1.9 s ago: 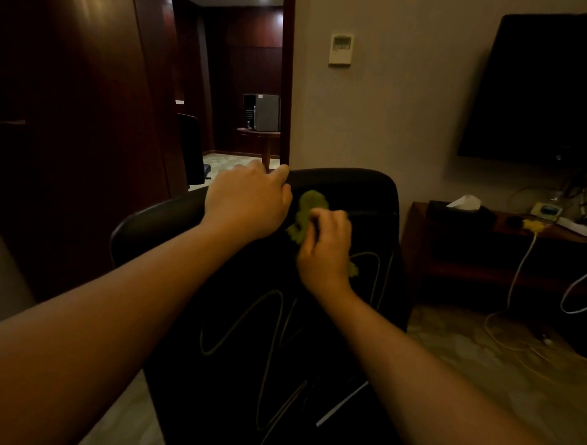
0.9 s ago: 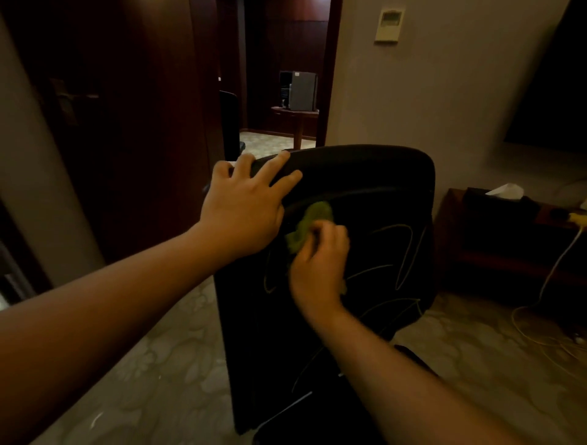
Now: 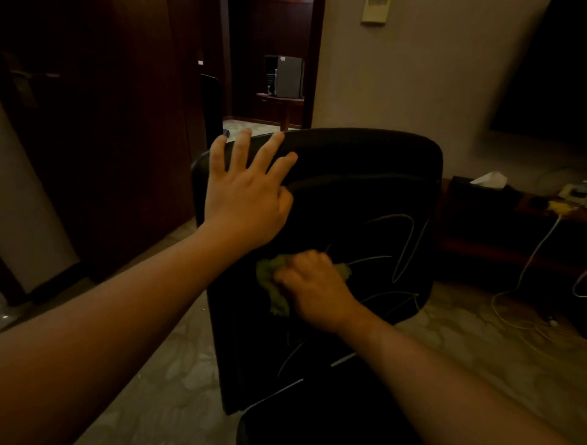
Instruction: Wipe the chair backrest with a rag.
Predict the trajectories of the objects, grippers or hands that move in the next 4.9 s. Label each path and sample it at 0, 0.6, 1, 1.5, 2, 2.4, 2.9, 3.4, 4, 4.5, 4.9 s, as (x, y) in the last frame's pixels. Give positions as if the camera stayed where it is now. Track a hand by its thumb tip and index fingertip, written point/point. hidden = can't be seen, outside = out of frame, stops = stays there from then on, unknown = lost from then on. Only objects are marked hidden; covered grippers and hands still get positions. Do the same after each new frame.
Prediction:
green rag: (283, 280) (324, 275) (436, 201) (438, 187) (352, 327) (435, 204) (314, 307) (254, 370) (286, 347) (304, 341) (241, 376)
black leather office chair: (321, 284) (327, 276) (334, 266) (334, 262) (330, 268) (324, 268) (323, 271) (332, 279) (342, 281) (340, 284) (343, 288)
left hand: (288, 187)/(289, 151) (342, 206)/(351, 179) (366, 210)/(365, 174) (381, 217)/(382, 177) (375, 217)/(376, 179) (375, 218)/(378, 179) (357, 227)/(366, 195) (325, 247)/(334, 226) (330, 254)/(339, 220) (327, 292)/(343, 257) (330, 289)/(344, 256)
right hand: (281, 284)/(279, 273) (314, 270)/(311, 258) (437, 208)/(437, 202) (442, 193)/(440, 188) (353, 329)/(351, 323) (441, 210)/(438, 204) (322, 310)/(315, 306) (263, 379)/(259, 372) (289, 354)/(284, 357) (306, 353)/(303, 352) (251, 381)/(254, 388)

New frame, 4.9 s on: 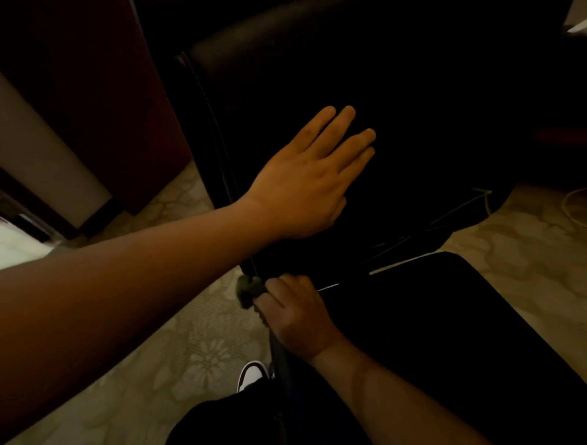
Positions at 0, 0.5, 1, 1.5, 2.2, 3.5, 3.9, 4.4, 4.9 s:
green rag: (251, 292) (322, 274) (338, 252) (379, 244) (416, 197) (396, 254) (469, 196) (295, 103) outside
black leather office chair: (367, 184) (368, 185) (361, 179) (356, 176) (361, 177) (346, 169) (335, 173) (331, 181) (348, 173)
left hand: (348, 187)/(368, 138) (350, 188)/(369, 137) (360, 197)/(381, 147) (387, 207)/(404, 162) (405, 210)/(421, 168) (406, 214)/(432, 162) (395, 207)/(412, 159) (349, 234)/(354, 218) (342, 236)/(356, 198)
right hand: (264, 297)/(266, 304) (323, 275)/(324, 275) (343, 253)/(341, 253) (382, 253)/(377, 252) (408, 216)/(405, 214) (413, 244)/(406, 237) (490, 180)/(521, 176) (290, 119)/(274, 89) (398, 5)/outside

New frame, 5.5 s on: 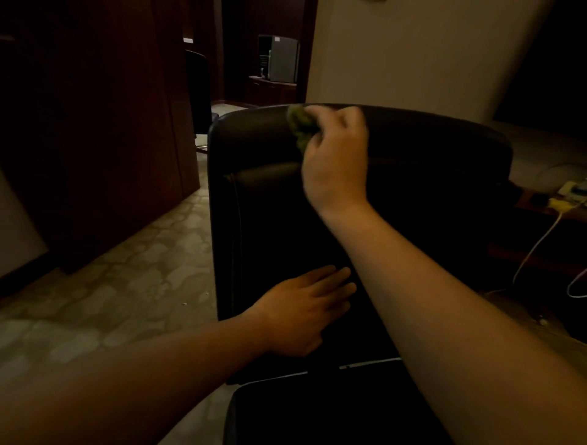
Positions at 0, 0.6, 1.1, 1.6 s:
green rag: (303, 127) (347, 226) (250, 386) (409, 350)
left hand: (310, 337)/(332, 303) (309, 326)/(323, 315) (319, 327)/(332, 310) (322, 332)/(334, 312)
right hand: (312, 129)/(308, 110) (364, 231)/(353, 224) (276, 363)/(285, 352) (428, 348)/(436, 341)

